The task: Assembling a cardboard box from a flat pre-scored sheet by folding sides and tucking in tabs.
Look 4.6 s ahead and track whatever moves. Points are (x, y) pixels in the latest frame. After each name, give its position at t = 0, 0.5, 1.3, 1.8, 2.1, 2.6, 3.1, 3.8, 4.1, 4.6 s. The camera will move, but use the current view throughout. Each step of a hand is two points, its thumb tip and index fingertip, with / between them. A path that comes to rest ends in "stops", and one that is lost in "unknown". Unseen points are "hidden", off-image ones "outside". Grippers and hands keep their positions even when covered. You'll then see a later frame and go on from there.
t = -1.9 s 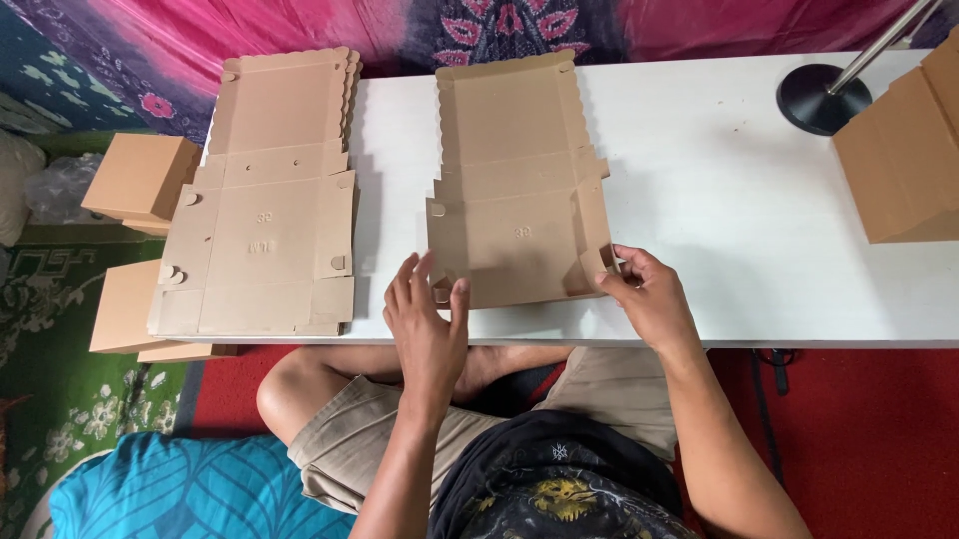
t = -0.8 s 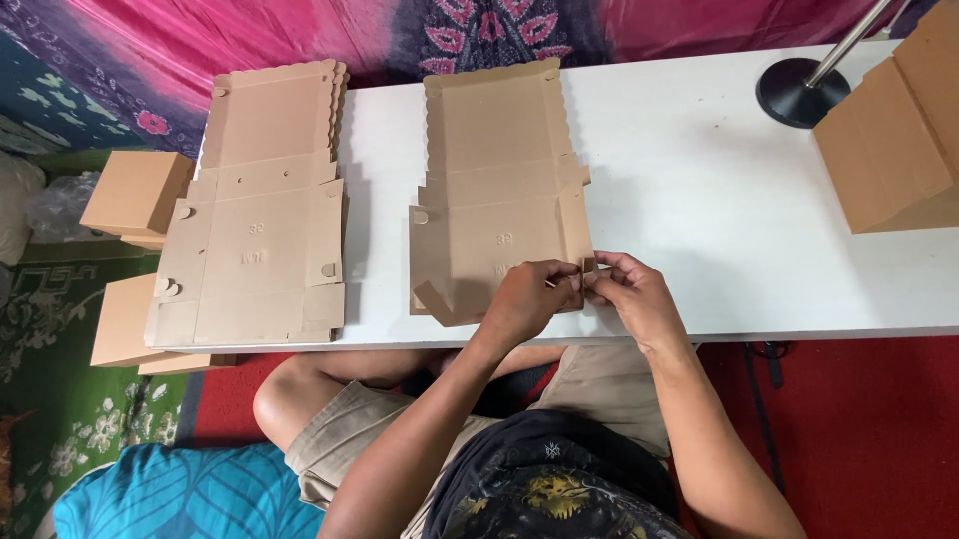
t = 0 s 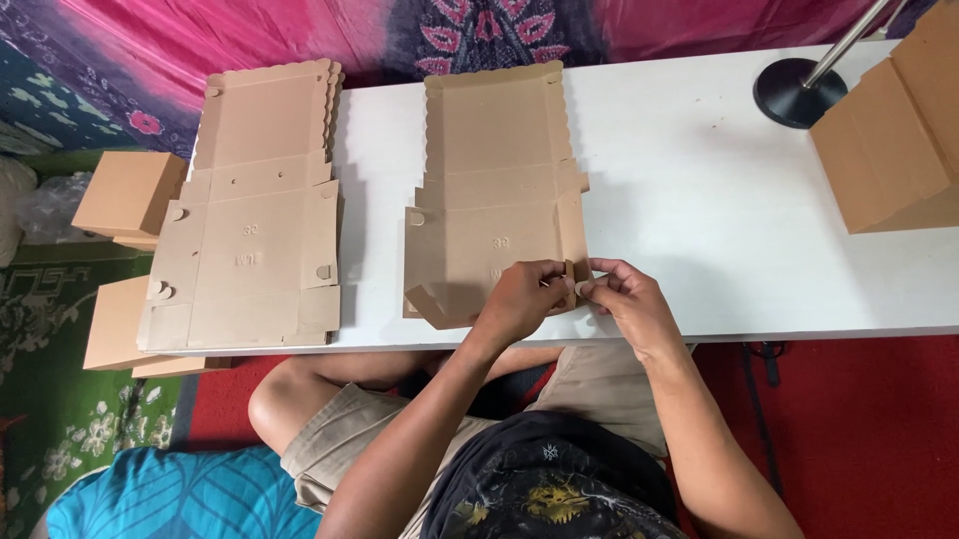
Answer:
left hand: (568, 286)/(573, 275) (569, 289)/(580, 275) (576, 300)/(584, 277) (583, 300)/(584, 278) (571, 292)/(579, 274) (563, 293)/(569, 262) (576, 301)/(578, 261) (566, 310)/(578, 282) stops

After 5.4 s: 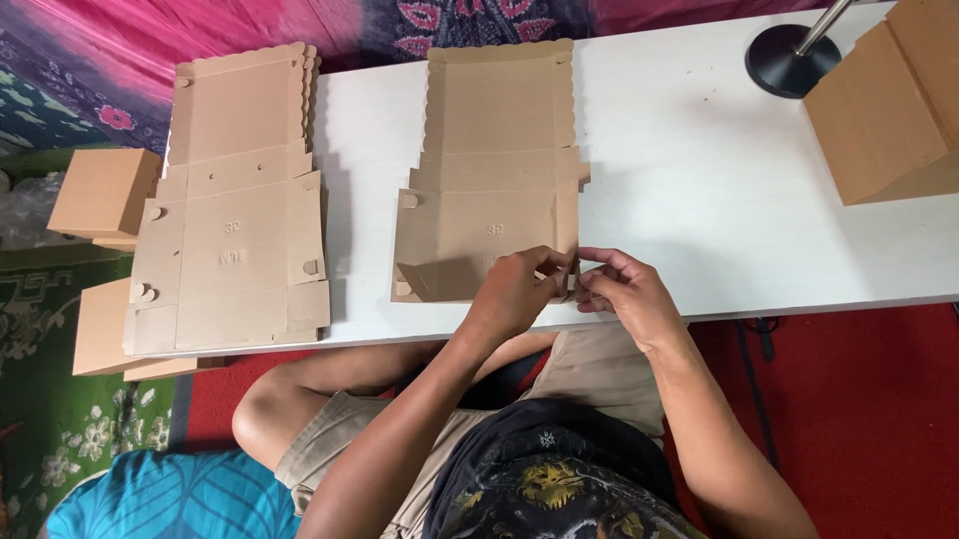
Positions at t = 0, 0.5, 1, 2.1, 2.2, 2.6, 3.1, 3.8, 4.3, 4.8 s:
left hand: (557, 284)/(569, 267) (554, 285)/(563, 267) (555, 284)/(564, 264) (567, 270)/(574, 262) (551, 269)/(562, 256) (388, 278)/(381, 255) (427, 292)/(416, 265) (456, 298)/(444, 269) (451, 295)/(438, 270) (455, 298)/(448, 266)
right hand: (584, 279)/(578, 255) (582, 278)/(575, 255) (580, 278)/(573, 258) (583, 265)/(579, 252) (583, 267)/(580, 253) (477, 283)/(473, 262) (450, 291)/(442, 255) (464, 288)/(443, 262) (456, 296)/(442, 261) (462, 285)/(451, 265)

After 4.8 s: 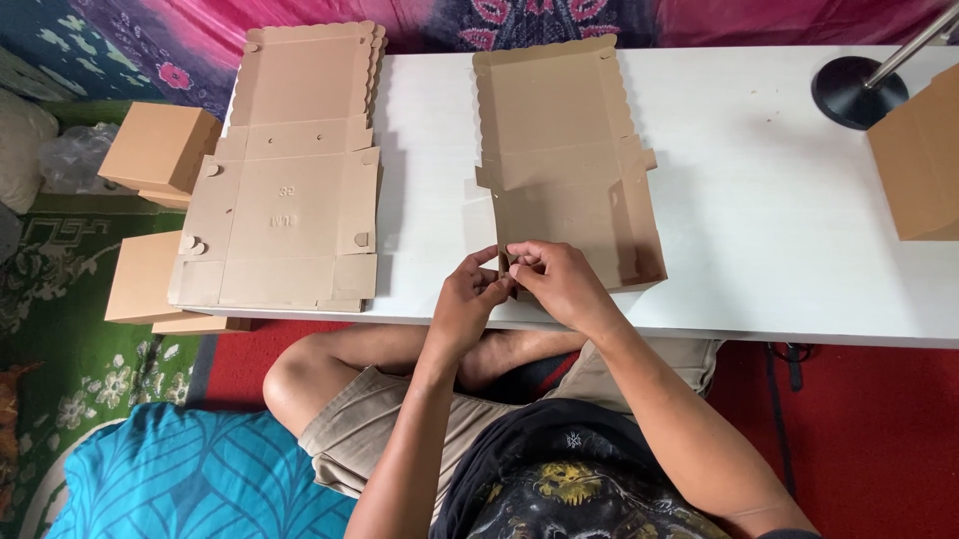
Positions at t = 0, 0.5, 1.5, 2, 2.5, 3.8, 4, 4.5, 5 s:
left hand: (507, 281)/(500, 250) (505, 281)/(502, 255) (506, 279)/(505, 262) (492, 272)/(457, 239) (510, 272)/(487, 241) (509, 172)/(476, 146) (511, 170)/(492, 145) (512, 179)/(512, 178) (506, 169)/(509, 180)
right hand: (516, 269)/(506, 249) (517, 271)/(509, 256) (525, 272)/(514, 264) (664, 251)/(694, 207) (661, 277)/(663, 245) (612, 156)/(648, 147) (601, 164)/(622, 141) (595, 174)/(601, 169) (596, 171)/(606, 172)

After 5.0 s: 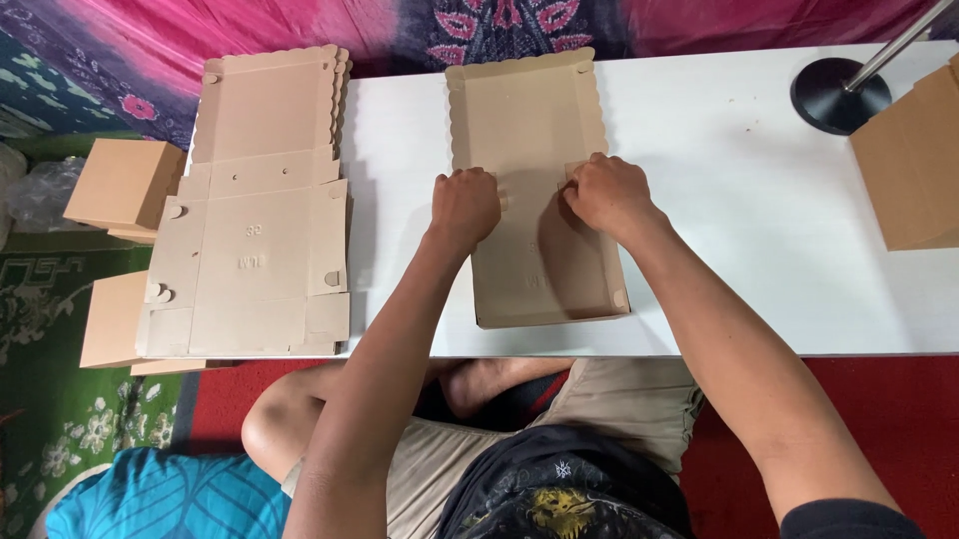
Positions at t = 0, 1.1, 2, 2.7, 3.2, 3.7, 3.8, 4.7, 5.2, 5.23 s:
brown cardboard box blank with scalloped lid: (535, 190) (536, 198) (527, 217) (525, 225) (534, 229) (531, 240) (531, 241) (531, 227) stops
left hand: (480, 194)/(484, 203) (468, 178)/(466, 177) (449, 180)/(430, 193) (452, 212)/(464, 213) (473, 238)/(471, 222) (463, 254)/(451, 232) (462, 251)/(448, 230) (470, 252)/(461, 223) (463, 249)/(442, 218) (464, 250)/(442, 218)
right hand: (573, 192)/(583, 191) (601, 164)/(597, 160) (599, 191)/(599, 178) (599, 189)/(596, 179) (606, 206)/(641, 173) (590, 217)/(600, 221) (603, 227)/(606, 217) (603, 222)/(596, 213) (608, 219)/(598, 210) (610, 217)/(601, 213)

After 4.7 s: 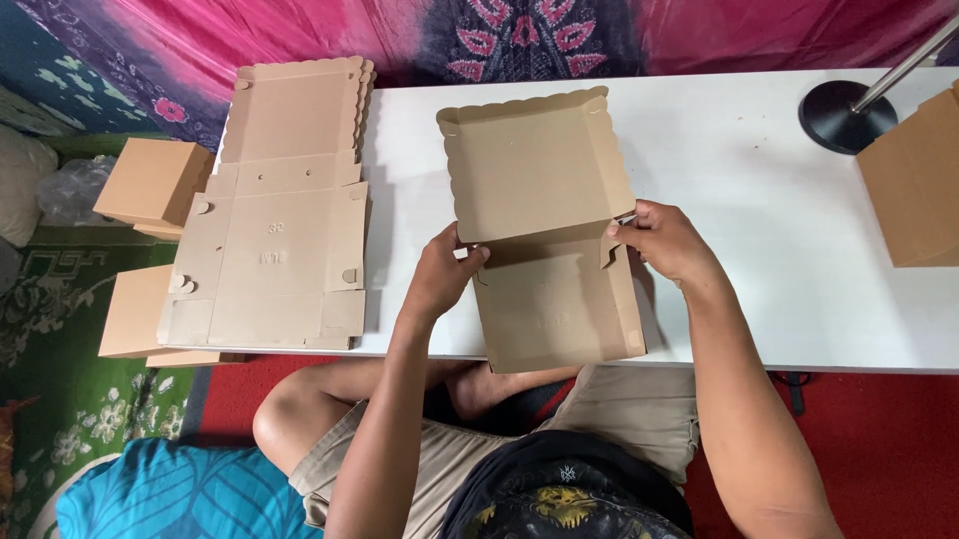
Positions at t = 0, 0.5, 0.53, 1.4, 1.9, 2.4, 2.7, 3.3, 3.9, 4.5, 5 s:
left hand: (486, 255)/(478, 227) (479, 252)/(459, 222) (480, 252)/(460, 222) (476, 251)/(453, 222) (470, 245)/(456, 215) (467, 242)/(452, 214) (472, 243)/(456, 215) (478, 242)/(459, 212) (479, 240)/(465, 212) (481, 239)/(473, 218) (479, 221)/(488, 230)
right hand: (615, 231)/(608, 222) (620, 229)/(611, 220) (622, 227)/(613, 223) (608, 246)/(615, 217) (606, 251)/(609, 227) (606, 232)/(607, 223) (613, 231)/(626, 212) (600, 238)/(617, 225) (610, 238)/(613, 249) (606, 233)/(629, 218) (498, 254)/(491, 249)

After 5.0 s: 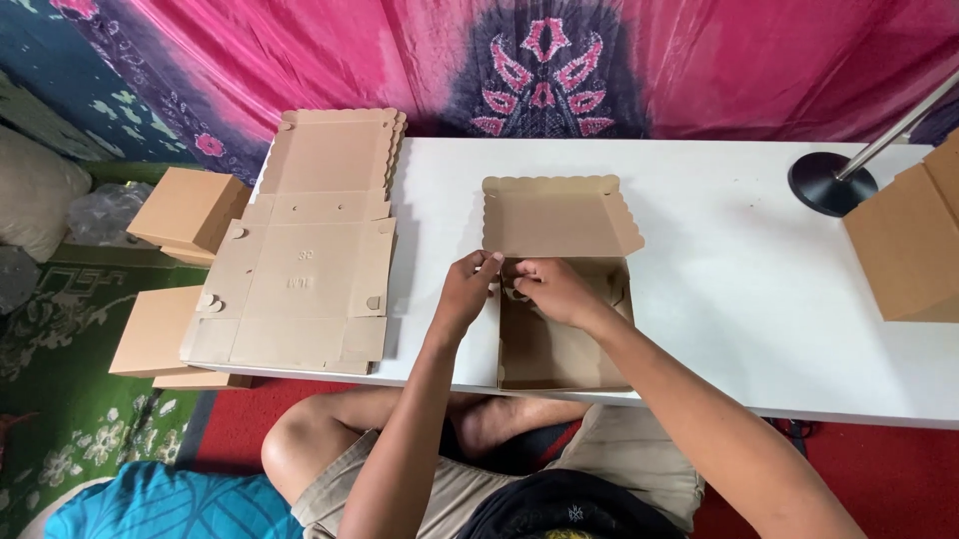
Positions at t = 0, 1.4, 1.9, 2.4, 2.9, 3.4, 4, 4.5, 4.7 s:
left hand: (498, 256)/(505, 265) (501, 290)/(497, 274) (503, 290)/(498, 275) (501, 290)/(498, 276) (499, 290)/(495, 275) (492, 276)/(498, 270) (487, 281)/(487, 262) (499, 276)/(498, 270) (499, 280)/(493, 267)

